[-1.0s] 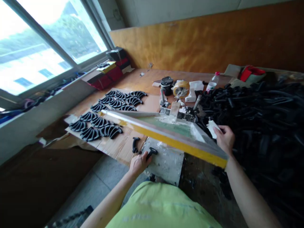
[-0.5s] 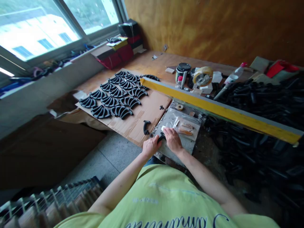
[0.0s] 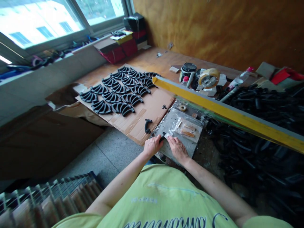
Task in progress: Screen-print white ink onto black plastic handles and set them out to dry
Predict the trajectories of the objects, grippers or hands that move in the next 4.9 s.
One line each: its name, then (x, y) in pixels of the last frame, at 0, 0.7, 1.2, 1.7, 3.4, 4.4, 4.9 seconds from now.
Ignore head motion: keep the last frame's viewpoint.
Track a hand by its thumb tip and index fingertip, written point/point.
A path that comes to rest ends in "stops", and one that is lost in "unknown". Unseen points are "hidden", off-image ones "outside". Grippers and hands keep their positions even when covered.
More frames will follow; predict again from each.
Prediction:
white wiping cloth: (167, 136) (177, 142) (166, 138) (166, 138) hidden hidden hidden
black plastic handle: (162, 138) (163, 137) (161, 140) (160, 141) (157, 142) (203, 145) (185, 126)
left hand: (162, 142)/(160, 141) (162, 142)/(160, 140) (162, 142)/(160, 140) (162, 142)/(160, 140) (158, 141)/(157, 142) (209, 148)/(207, 145) (169, 123)/(168, 123)
right hand: (172, 143)/(165, 137) (181, 141)/(176, 140) (164, 135)/(167, 133) (166, 136)/(167, 133) (218, 124)/(217, 123) (248, 146)/(244, 140) (189, 131)/(185, 127)

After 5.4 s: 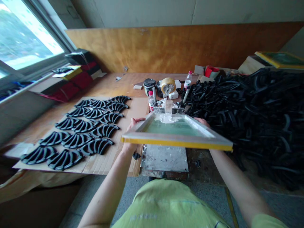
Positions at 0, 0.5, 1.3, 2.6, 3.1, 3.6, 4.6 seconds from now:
yellow-edged screen printing frame: (171, 130) (168, 146) (168, 146) (172, 116) (172, 116) (172, 116) (170, 142)
small ink squeegee: (169, 108) (169, 121) (168, 130) (170, 106) stops
black plastic handle: hidden hidden hidden (128, 147) (131, 149) (134, 151) hidden
left hand: (134, 120)/(144, 121) (149, 144)/(147, 139) (148, 145)/(147, 139) (131, 150)/(132, 159) unknown

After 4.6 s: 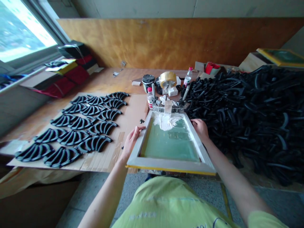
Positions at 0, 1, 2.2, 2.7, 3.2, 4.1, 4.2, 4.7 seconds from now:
yellow-edged screen printing frame: (170, 139) (166, 142) (171, 114) (171, 114) (169, 139) (165, 142) (165, 142) (174, 110)
small ink squeegee: (168, 108) (166, 129) (170, 104) (170, 104) (170, 104) (164, 133) (166, 133) (170, 103)
black plastic handle: hidden hidden (204, 126) (181, 127) hidden hidden hidden (169, 131)
left hand: (140, 128)/(145, 128) (148, 139)/(145, 134) (122, 151)/(126, 160) (130, 130)/(132, 133) (138, 127)/(145, 129) (147, 142)/(144, 135) (147, 141)/(144, 135) (135, 109)/(141, 109)

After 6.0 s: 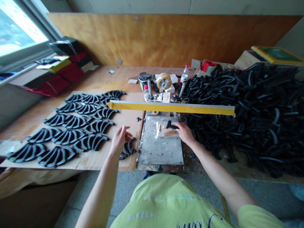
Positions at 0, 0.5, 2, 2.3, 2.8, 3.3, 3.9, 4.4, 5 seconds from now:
yellow-edged screen printing frame: (170, 108) (165, 134) (171, 117) (182, 102) stops
black plastic handle: (131, 146) (131, 146) (131, 146) (131, 146) (131, 146) (131, 146) (122, 146) (118, 147) (120, 145)
black plastic handle: (127, 149) (127, 149) (127, 149) (127, 149) (127, 149) (127, 149) (125, 147) (121, 148) (121, 146)
black plastic handle: (123, 153) (123, 153) (123, 153) (123, 153) (123, 153) (123, 153) (110, 151) (106, 153) (107, 149)
black plastic handle: (121, 157) (121, 157) (121, 157) (121, 157) (121, 157) (121, 157) (109, 154) (106, 156) (106, 153)
black plastic handle: (172, 126) hidden (165, 128) (162, 126) (107, 165) (108, 162) (100, 161) (98, 163) (98, 158)
black plastic handle: hidden hidden hidden hidden (195, 132) (183, 125) (167, 129) stops
left hand: (125, 127)/(128, 129) (135, 124)/(141, 125) (129, 110)/(139, 109) (150, 126)/(154, 127) (111, 162)/(118, 164) (114, 160)/(117, 168) (127, 155)/(123, 151) (125, 155)/(123, 150) (129, 149)/(122, 150)

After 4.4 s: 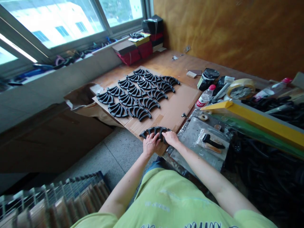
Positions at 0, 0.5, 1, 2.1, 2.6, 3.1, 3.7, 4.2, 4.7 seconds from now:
yellow-edged screen printing frame: (257, 124) (257, 124) (257, 124) (257, 124) (257, 124) (211, 150) (199, 151) (200, 151) (230, 133)
small ink squeegee: (234, 113) (234, 113) (234, 113) (234, 113) (234, 113) (234, 113) (215, 139) (220, 141) (239, 116)
black plastic handle: (165, 133) (165, 131) (170, 108) (193, 87) (193, 90) stops
black plastic handle: (160, 132) (160, 130) (164, 109) (190, 86) (189, 89) stops
black plastic handle: (154, 131) (155, 129) (160, 105) (187, 84) (186, 87) stops
black plastic handle: (150, 132) (150, 129) (155, 105) (184, 84) (182, 86) stops
black plastic handle: (144, 134) (145, 131) (149, 107) (181, 84) (179, 86) stops
left hand: (160, 140)/(159, 134) (164, 137)/(158, 133) (165, 118)/(160, 114) (190, 96)/(189, 90) (186, 104)/(186, 105) (197, 122)/(197, 125) (186, 138)/(184, 132) (189, 138)/(185, 132) (205, 104)/(207, 107)
right hand: (163, 133)/(165, 137) (163, 133)/(162, 136) (165, 122)/(164, 117) (166, 132)/(163, 130) (203, 143)/(199, 142) (255, 153)/(246, 146) (218, 142)/(213, 141) (214, 141)/(210, 138) (235, 142)/(233, 139)

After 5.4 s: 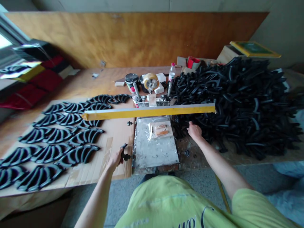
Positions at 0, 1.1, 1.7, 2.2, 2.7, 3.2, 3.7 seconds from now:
yellow-edged screen printing frame: (151, 111) (160, 138) (157, 141) (158, 141) (160, 111) (155, 112) (155, 112)
small ink squeegee: (152, 100) (152, 100) (154, 131) (154, 122) (154, 100) stops
black plastic handle: (123, 152) hidden (117, 150) stops
black plastic handle: (189, 125) hidden hidden hidden (159, 129) (116, 147) (120, 151)
left hand: (123, 147)/(123, 159) (125, 136)/(132, 134) (137, 145)/(136, 140) (136, 144)/(135, 139) (115, 112)/(123, 110) (120, 146)/(124, 152) (118, 140)/(120, 146)
right hand: (189, 128)/(190, 124) (175, 114)/(173, 111) (161, 130)/(158, 132) (156, 125)/(151, 121) (167, 124)/(168, 121) (173, 131)/(171, 130) (173, 125)/(174, 119)

